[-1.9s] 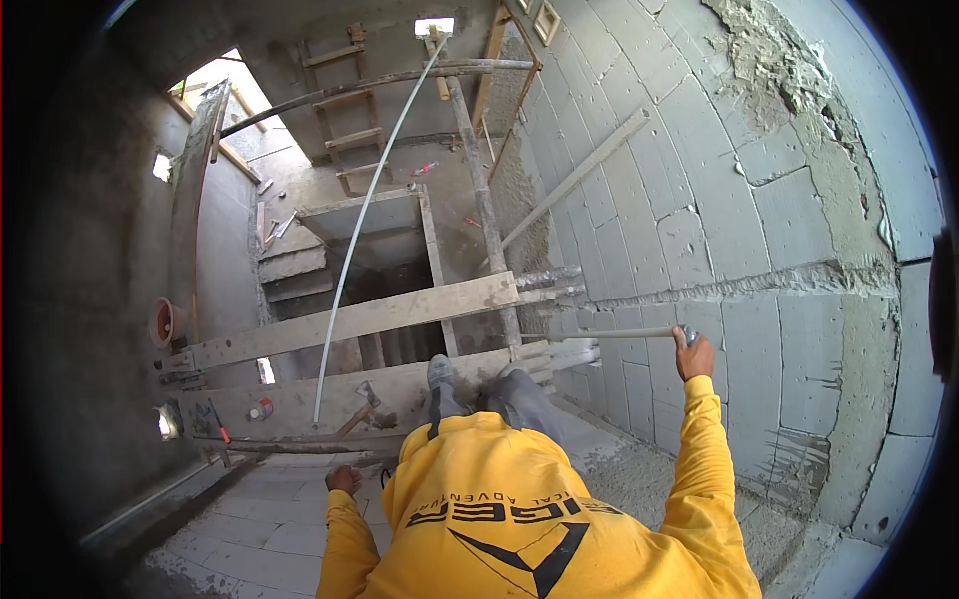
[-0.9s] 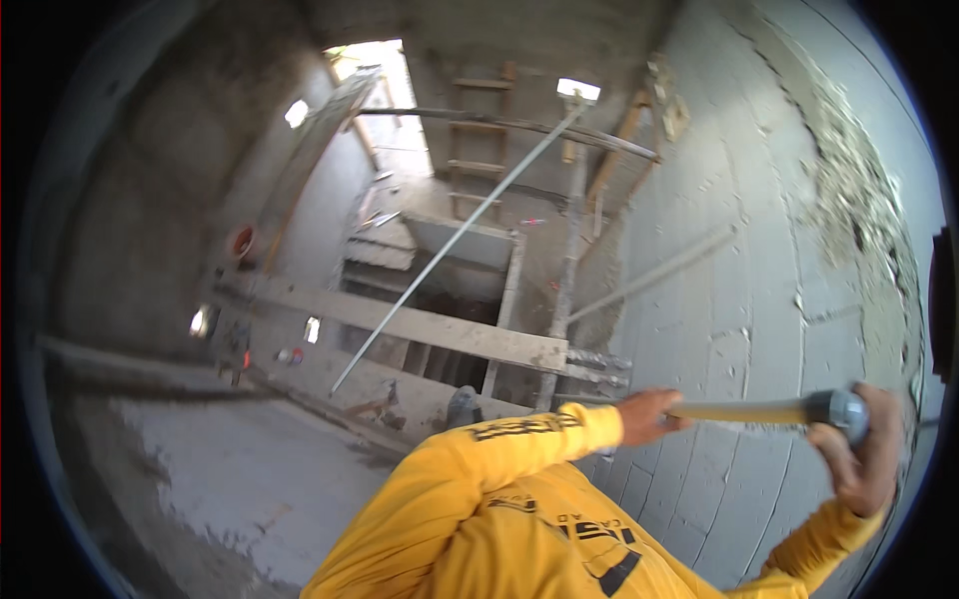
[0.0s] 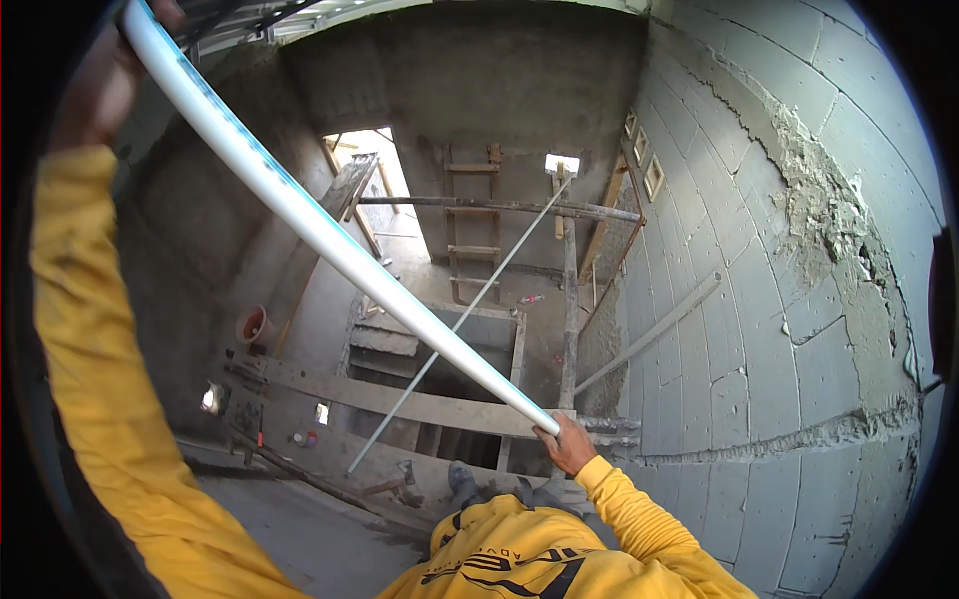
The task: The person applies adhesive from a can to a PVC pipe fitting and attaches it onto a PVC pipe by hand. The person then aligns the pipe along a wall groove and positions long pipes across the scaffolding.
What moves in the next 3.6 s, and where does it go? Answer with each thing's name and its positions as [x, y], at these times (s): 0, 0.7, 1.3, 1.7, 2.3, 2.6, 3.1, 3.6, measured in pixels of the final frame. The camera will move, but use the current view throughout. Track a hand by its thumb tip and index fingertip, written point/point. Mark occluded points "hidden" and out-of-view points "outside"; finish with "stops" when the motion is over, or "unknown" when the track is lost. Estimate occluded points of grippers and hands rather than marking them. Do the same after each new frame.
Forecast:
long white PVC pipe with elbow fitting: [435, 332] [385, 172] [230, 248] [280, 322] [465, 330] [550, 296] [627, 328] [601, 346]
right hand: [543, 430]/[555, 421] [470, 378]/[484, 366] [357, 370]/[369, 357] [453, 437]/[464, 414] [581, 530]/[598, 537] [599, 492]/[608, 507] [618, 403]/[625, 426] [606, 371]/[608, 383]

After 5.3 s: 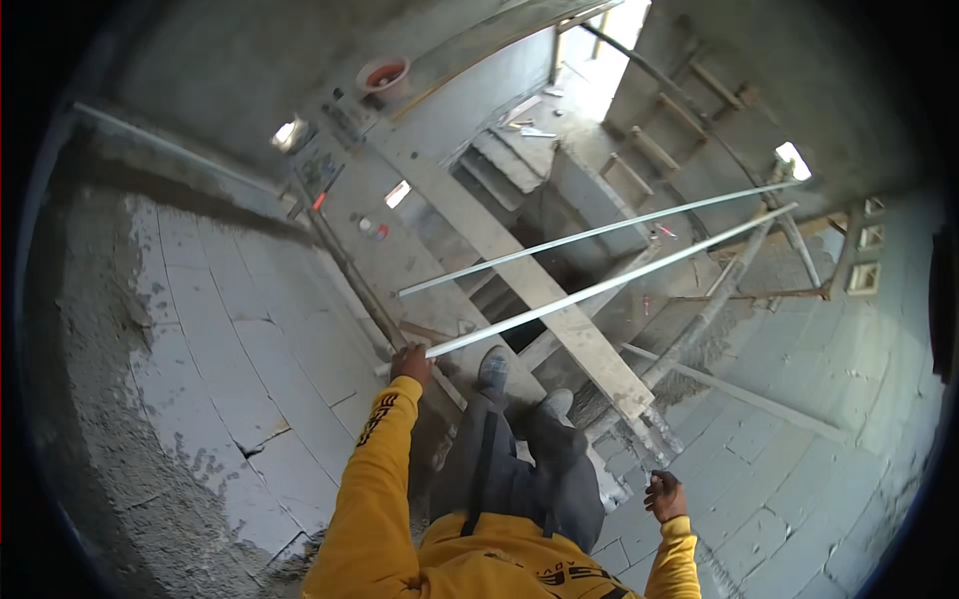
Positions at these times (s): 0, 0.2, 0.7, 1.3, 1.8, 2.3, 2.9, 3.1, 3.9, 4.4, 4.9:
long white PVC pipe with elbow fitting: [614, 282] [599, 273] [606, 266] [586, 274] [577, 270] [619, 271] [624, 275] [625, 280] [622, 283] [628, 290] [621, 285]
left hand: [431, 359]/[423, 351] [429, 349]/[426, 334] [416, 314]/[411, 309] [433, 302]/[431, 298] [428, 303]/[426, 295] [429, 306]/[421, 301] [430, 310]/[425, 305] [439, 314]/[430, 312] [456, 319]/[446, 313] [456, 336]/[451, 329] [450, 324]/[443, 318]
right hand: [652, 480]/[651, 477] [607, 448]/[608, 444] [544, 374]/[547, 366] [555, 396]/[561, 390] [550, 395]/[556, 390] [543, 397]/[548, 386] stops

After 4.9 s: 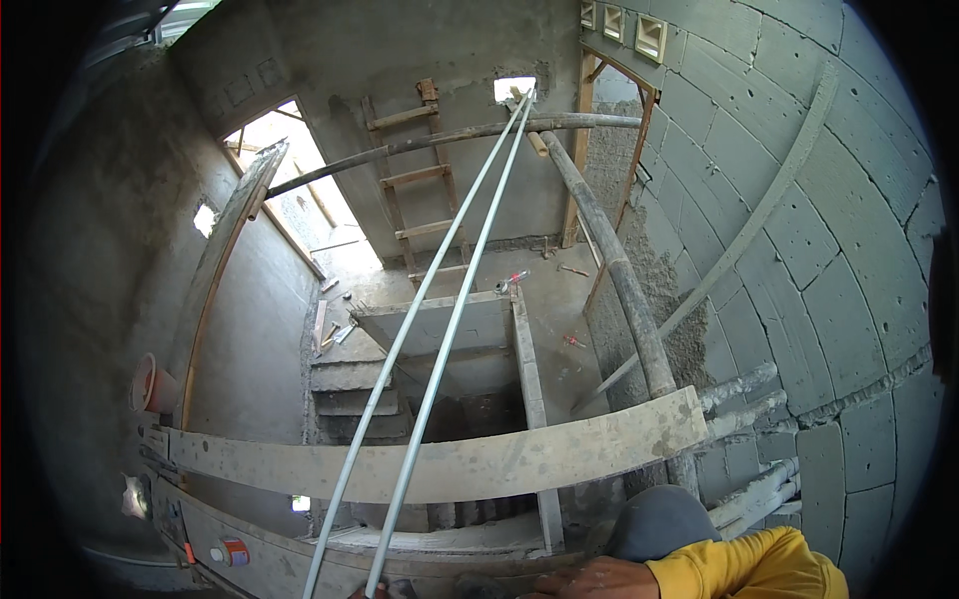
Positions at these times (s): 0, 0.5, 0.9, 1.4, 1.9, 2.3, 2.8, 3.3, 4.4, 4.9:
long white PVC pipe with elbow fitting: [448, 335] [436, 334] [441, 335] [330, 473] [345, 407] [415, 346] [531, 304] stops
left hand: [383, 589]/[373, 586] [371, 578]/[360, 572] [374, 579]/[361, 576] [359, 570]/[348, 569] [354, 581]/[340, 578] [355, 577]/[339, 574] [338, 553]/[316, 547] [353, 588]/[325, 559] [528, 577]/[525, 541] [570, 595]/[561, 566]
right hand: outside outside/[531, 592] outside/[534, 591] outside/[544, 581] outside/[533, 583] outside/[533, 591] outside/[527, 597] unknown

